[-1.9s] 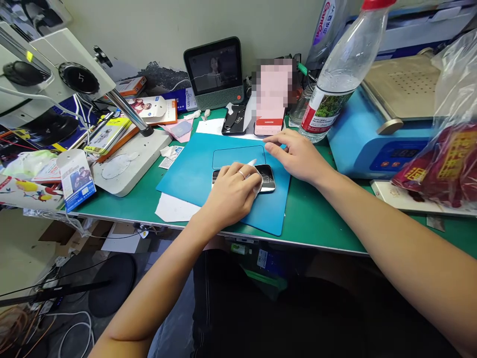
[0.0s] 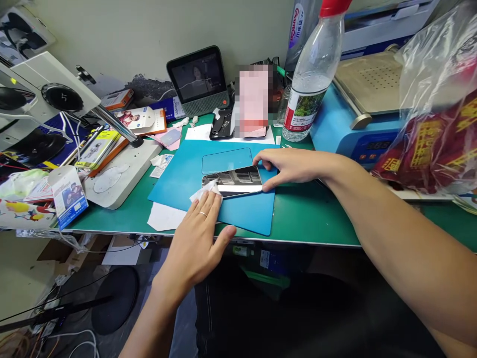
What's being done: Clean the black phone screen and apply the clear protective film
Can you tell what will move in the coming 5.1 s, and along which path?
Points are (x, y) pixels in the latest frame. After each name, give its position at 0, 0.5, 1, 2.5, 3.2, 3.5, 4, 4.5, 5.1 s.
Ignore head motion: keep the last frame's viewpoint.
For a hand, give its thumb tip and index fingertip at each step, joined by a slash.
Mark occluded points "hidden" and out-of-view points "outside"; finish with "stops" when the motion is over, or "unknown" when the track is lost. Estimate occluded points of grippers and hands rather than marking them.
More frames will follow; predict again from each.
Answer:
white cleaning wipe: (206, 191) (249, 174) (205, 177) (202, 189) (204, 181) (226, 182) (226, 179) (224, 175) (233, 180)
left hand: (234, 224)/(223, 194) (292, 201)/(265, 173) (228, 194)/(219, 176) (225, 215)/(218, 191) (225, 202)/(218, 181) (257, 214)/(240, 184) (246, 204)/(243, 180) (252, 210)/(241, 177) (261, 207)/(247, 181)
right hand: (261, 190)/(254, 169) (260, 171)/(255, 169) (258, 173)/(256, 168) (256, 171)/(252, 166) (256, 188)/(250, 163) stops

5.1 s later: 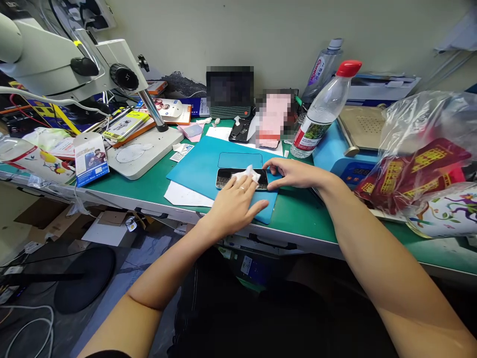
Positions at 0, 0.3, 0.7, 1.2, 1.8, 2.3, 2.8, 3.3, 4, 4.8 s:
white cleaning wipe: (247, 176) (218, 174) (259, 171) (218, 173) (252, 178) (221, 174) (257, 177) (224, 171) (242, 184) (260, 179)
left hand: (267, 201)/(257, 180) (237, 190)/(228, 175) (289, 195)/(274, 174) (238, 195)/(228, 177) (283, 211)/(263, 181) (247, 192)/(231, 175) (287, 204)/(267, 180) (246, 185)/(231, 169) (259, 208)/(249, 185) (287, 205)/(267, 180)

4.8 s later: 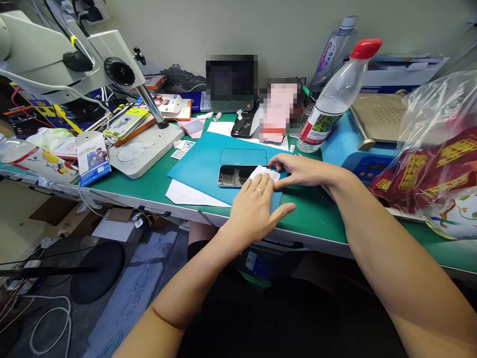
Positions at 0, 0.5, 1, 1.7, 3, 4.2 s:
white cleaning wipe: (264, 176) (235, 173) (232, 171) (204, 167) hidden hidden
clear black-edged protective film: (244, 157) (244, 157) (244, 157) (244, 157) (244, 170) (246, 174)
left hand: (293, 204)/(270, 177) (260, 190)/(243, 170) (250, 193)/(239, 171) (194, 155)/(204, 148) (235, 170)/(236, 162) (229, 186)/(234, 162)
right hand: (270, 187)/(267, 169) (268, 187)/(267, 168) (267, 171)/(266, 168) (257, 147)/(256, 144) (262, 172)/(256, 175) (259, 186)/(258, 159)

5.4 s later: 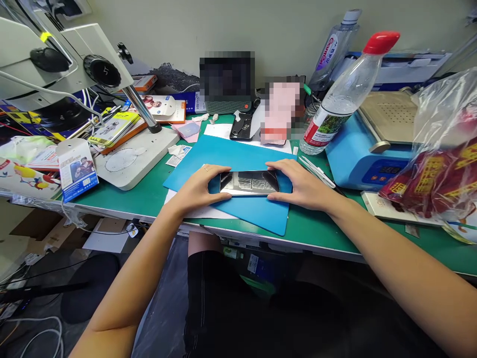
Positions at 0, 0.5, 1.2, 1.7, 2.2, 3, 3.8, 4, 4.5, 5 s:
white cleaning wipe: hidden hidden hidden (206, 178) (205, 179) (266, 177) (232, 176) (245, 179) (261, 173) (251, 182)
left hand: (231, 193)/(233, 170) (232, 193)/(234, 171) (233, 194)/(235, 172) (207, 179)/(209, 174) (203, 180)/(204, 184) (255, 178)/(257, 184) (225, 179)/(226, 183) (239, 183)/(240, 187) (250, 173)/(250, 178) (244, 186)/(244, 191)
right hand: (266, 197)/(261, 165) (266, 196)/(262, 167) (265, 197)/(261, 169) (270, 183)/(261, 167) (271, 179)/(262, 167) (282, 167)/(266, 163) (283, 166)/(266, 162) (284, 166)/(266, 163) (282, 169)/(279, 178) (292, 161)/(274, 172)

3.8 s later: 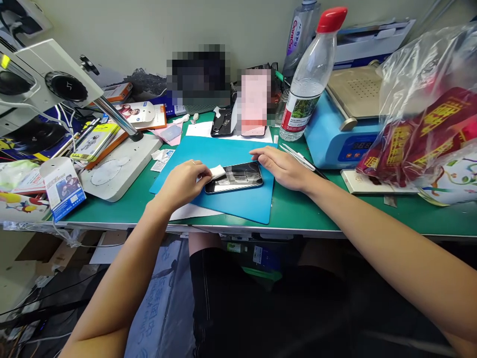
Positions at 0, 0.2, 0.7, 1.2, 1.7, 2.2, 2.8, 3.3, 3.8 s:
white cleaning wipe: (216, 173) (229, 174) (244, 165) (234, 176) (236, 163) (246, 169) (231, 172) (230, 174) (217, 170)
left hand: (208, 176)/(211, 180) (222, 178)/(224, 182) (232, 167)/(234, 172) (226, 180)/(228, 185) (226, 166)/(228, 170) (236, 173)/(238, 178) (218, 175)/(220, 178) (219, 178)/(221, 182) (210, 175)/(211, 177)
right hand: (258, 156)/(246, 154) (258, 155)/(246, 155) (260, 158)/(259, 168) (265, 150)/(254, 163) (280, 140)/(254, 160) (285, 140)/(253, 161) (281, 143)/(253, 163) (281, 139)/(251, 161) (278, 137)/(251, 160)

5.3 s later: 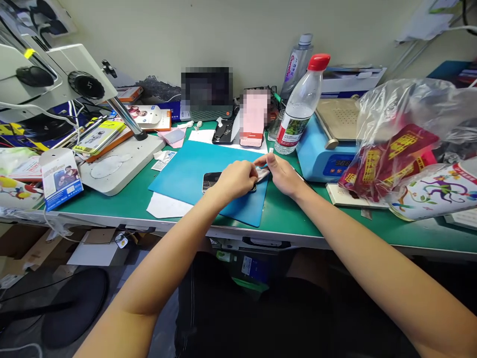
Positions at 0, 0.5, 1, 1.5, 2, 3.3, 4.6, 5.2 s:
white cleaning wipe: (262, 173) (214, 178) (251, 174) (240, 173) (212, 170) (203, 185) (210, 175) (208, 179)
left hand: (253, 179)/(256, 183) (207, 182)/(209, 187) (254, 184)/(249, 182) (256, 186)/(248, 176) (229, 183)/(224, 173) (221, 205)/(212, 184) (240, 199)/(224, 173) (233, 204)/(220, 181)
right hand: (269, 151)/(252, 167) (279, 150)/(253, 165) (273, 152)/(252, 167) (277, 152)/(255, 168) (255, 163)/(253, 168) (246, 192)/(244, 169) (245, 196)/(245, 170) (244, 196)/(246, 159)

